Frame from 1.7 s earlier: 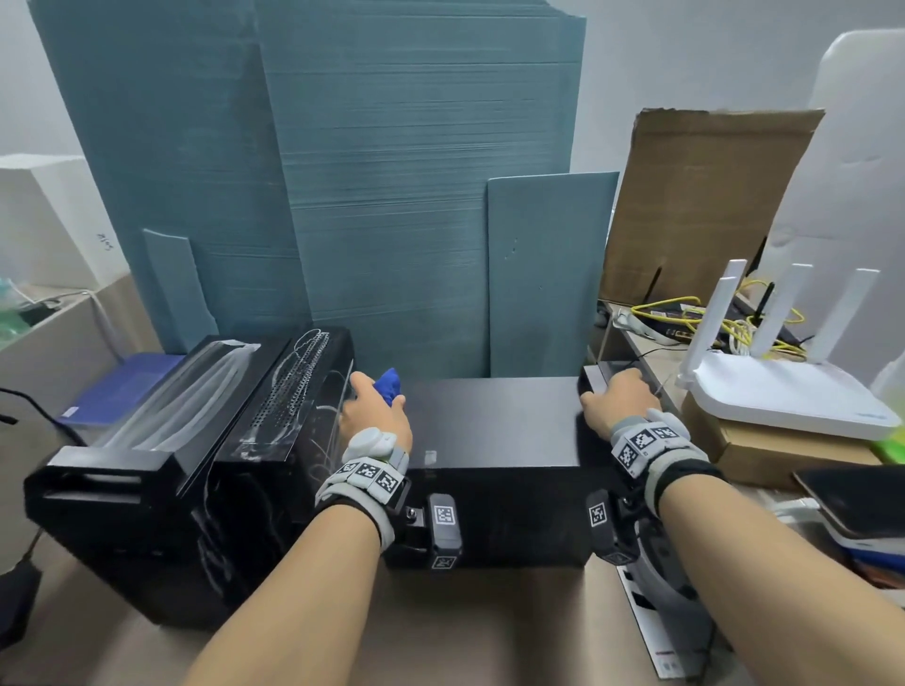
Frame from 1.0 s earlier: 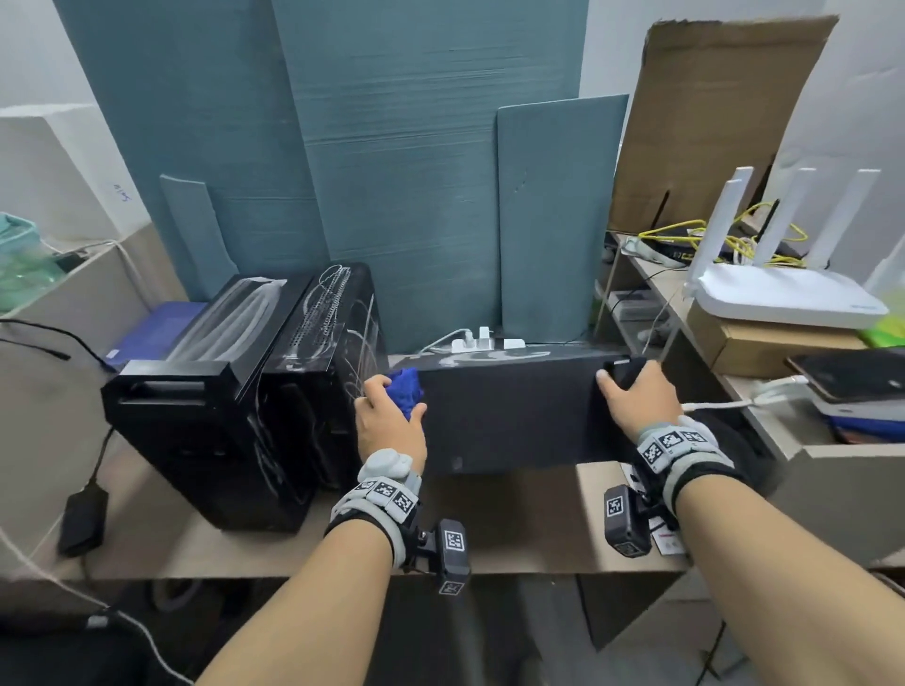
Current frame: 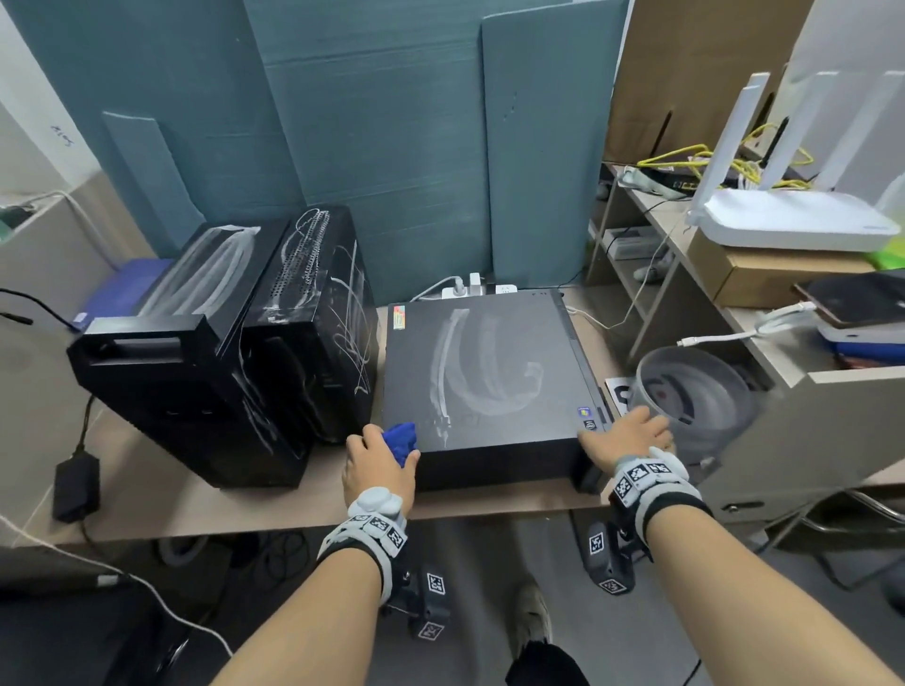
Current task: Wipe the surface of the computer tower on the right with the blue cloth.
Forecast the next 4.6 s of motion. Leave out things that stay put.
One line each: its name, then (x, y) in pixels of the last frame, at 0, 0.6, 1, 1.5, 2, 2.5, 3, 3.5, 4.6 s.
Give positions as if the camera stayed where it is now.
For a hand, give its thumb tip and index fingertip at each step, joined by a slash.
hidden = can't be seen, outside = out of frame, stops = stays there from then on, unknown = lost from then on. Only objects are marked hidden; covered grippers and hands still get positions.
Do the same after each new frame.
blue cloth: (400, 440) (476, 397) (456, 329) (434, 354) (407, 322) (417, 316) (426, 311) (404, 309) (468, 301)
left hand: (418, 453)/(384, 443) (453, 375)/(457, 372) (419, 308)/(422, 296) (436, 338)/(419, 341) (431, 332)/(418, 305) (433, 328)/(399, 301) (445, 332)/(438, 303) (425, 318)/(422, 302) (477, 310)/(480, 292)
right hand: (585, 434)/(635, 427) (474, 399)/(469, 379) (475, 339)/(479, 323) (492, 332)/(500, 303) (486, 344)/(497, 304) (487, 343)/(498, 304) (487, 344)/(497, 305) (492, 345)/(496, 304) (559, 332)/(565, 301)

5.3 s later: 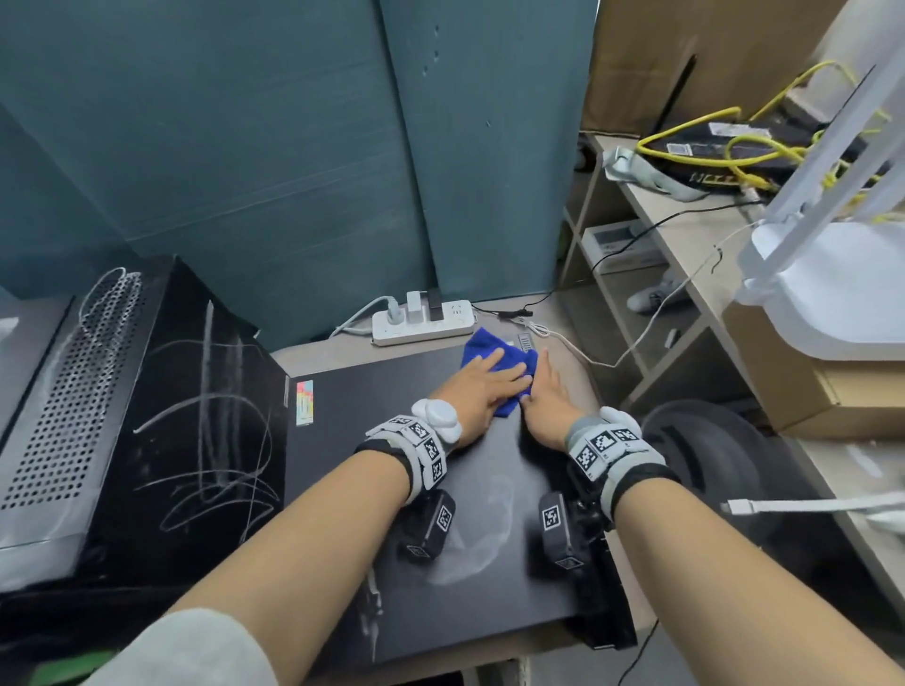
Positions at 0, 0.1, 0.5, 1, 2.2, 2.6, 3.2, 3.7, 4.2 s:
blue cloth: (498, 365) (494, 353) (496, 366) (470, 376) (317, 418) (301, 385) (307, 414) (295, 474) (302, 487)
left hand: (497, 395)/(523, 376) (491, 379)/(517, 351) (484, 396)/(512, 378) (459, 412)/(491, 388) (328, 450)/(338, 405) (314, 416)/(312, 377) (313, 453)/(316, 404) (306, 505)/(311, 453) (302, 522)/(307, 468)
right hand: (526, 400)/(543, 353) (527, 404)/(544, 356) (528, 408)/(548, 358) (531, 409)/(544, 361) (452, 419)/(461, 369) (452, 423)/(459, 372) (451, 420)/(457, 368) (449, 421)/(454, 369) (395, 446)/(389, 410)

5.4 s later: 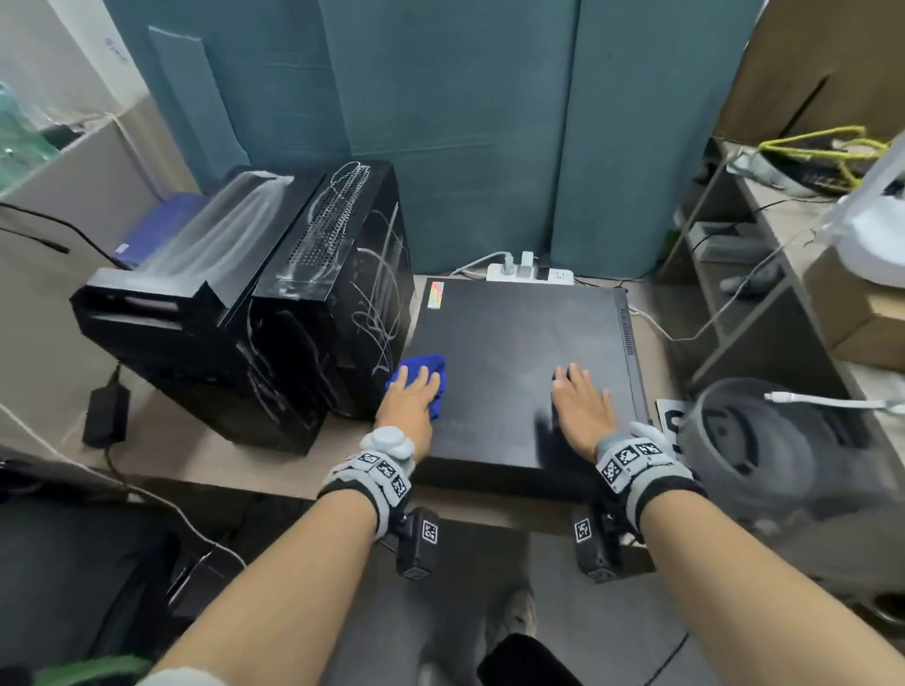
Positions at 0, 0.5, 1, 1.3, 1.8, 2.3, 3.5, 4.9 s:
blue cloth: (421, 378) (402, 399) (430, 393) (440, 363) (436, 349) (449, 332) (456, 315) (586, 295)
left hand: (417, 407)/(432, 368) (403, 433)/(420, 390) (434, 436)/(451, 386) (453, 403)/(467, 361) (452, 388)/(470, 344) (453, 368)/(474, 327) (474, 322)/(468, 299) (580, 324)/(602, 301)
right hand: (571, 397)/(560, 376) (547, 404)/(554, 380) (538, 420)/(551, 380) (538, 433)/(552, 381) (602, 387)/(603, 351) (583, 359)/(594, 326) (584, 342)/(587, 309) (623, 343)/(628, 326)

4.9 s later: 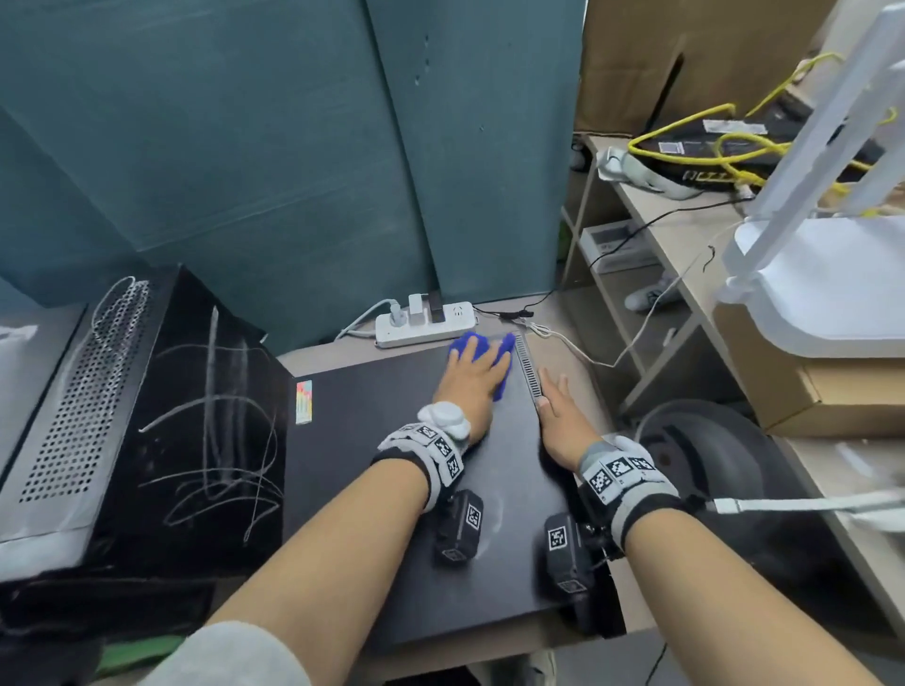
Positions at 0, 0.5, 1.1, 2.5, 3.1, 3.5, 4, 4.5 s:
blue cloth: (484, 354) (514, 335) (524, 391) (459, 413) (447, 440) (429, 480) (281, 541) (451, 537)
left hand: (486, 391)/(504, 354) (499, 371)/(523, 343) (516, 430)/(544, 406) (470, 450)/(484, 407) (466, 486)/(473, 436) (444, 539)/(456, 482) (309, 568)/(297, 523) (477, 603)/(486, 532)
right hand: (539, 399)/(540, 371) (541, 398)/(540, 372) (567, 440)/(565, 428) (587, 504)/(586, 491) (589, 510)/(588, 496) (589, 527)/(589, 504) (593, 560)/(588, 543) (591, 579)/(587, 573)

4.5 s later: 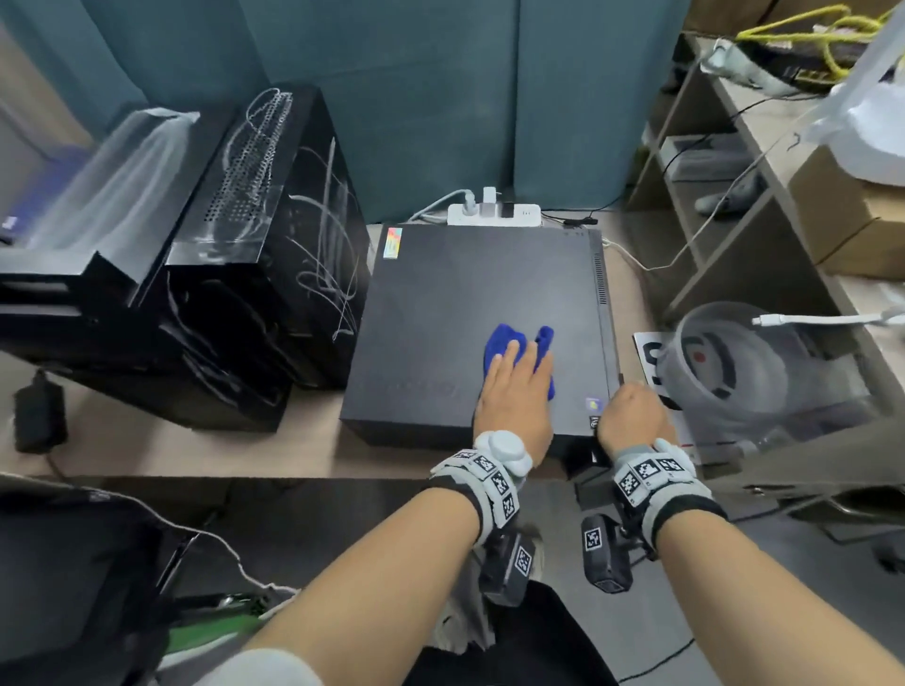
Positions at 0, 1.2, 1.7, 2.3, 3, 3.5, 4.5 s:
blue cloth: (518, 354) (557, 326) (586, 289) (598, 391) (423, 329) (582, 364) (549, 235)
left hand: (531, 407)/(549, 354) (533, 340)/(560, 313) (571, 308)/(589, 281) (566, 409)/(604, 383) (427, 360)/(420, 314) (562, 402)/(590, 359) (549, 258)/(555, 222)
right hand: (630, 410)/(625, 410) (637, 402)/(632, 402) (654, 385)/(639, 397) (665, 375)/(658, 388) (659, 372)/(655, 386) (651, 392)/(649, 391) (599, 298)/(602, 292)

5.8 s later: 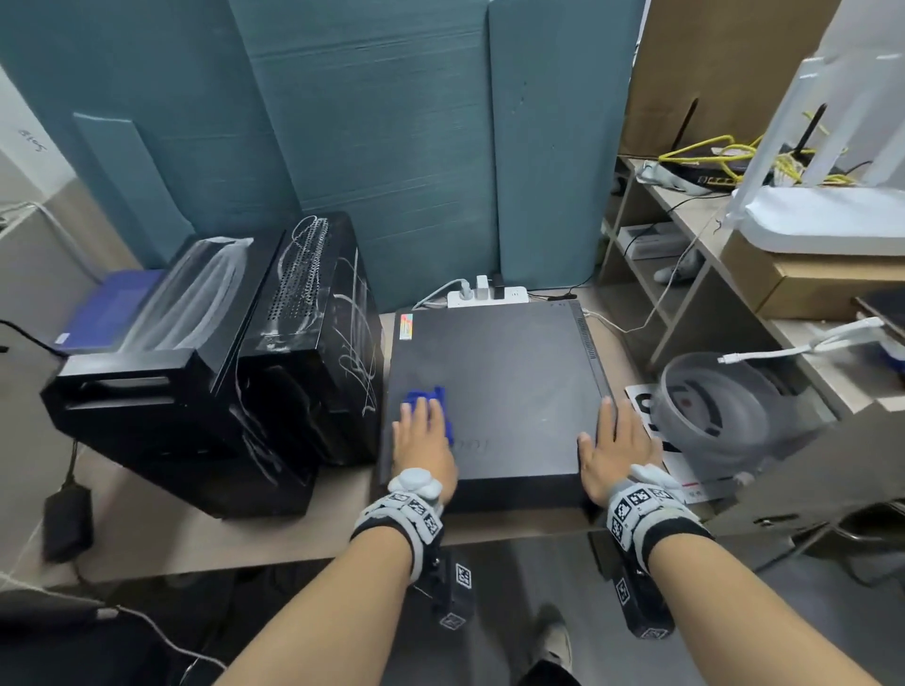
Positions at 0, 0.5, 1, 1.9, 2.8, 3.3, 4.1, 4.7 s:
slim black computer tower: (498, 402) (498, 402) (498, 402) (498, 402) (500, 402) (488, 361) (504, 333) (498, 351)
blue cloth: (427, 409) (412, 367) (474, 347) (521, 419) (518, 418) (495, 368) (491, 372) (471, 347)
left hand: (441, 443)/(433, 396) (418, 391)/(408, 354) (474, 380)/(474, 341) (537, 488)/(530, 412) (522, 485)/(529, 411) (526, 436)/(499, 356) (542, 419)/(480, 356) (496, 389)/(456, 328)
right hand: (589, 432)/(612, 399) (538, 428)/(542, 388) (537, 430)/(541, 390) (591, 481)/(634, 466) (607, 499)/(622, 499) (613, 410)/(632, 403) (610, 374)/(619, 355) (618, 394)/(629, 392)

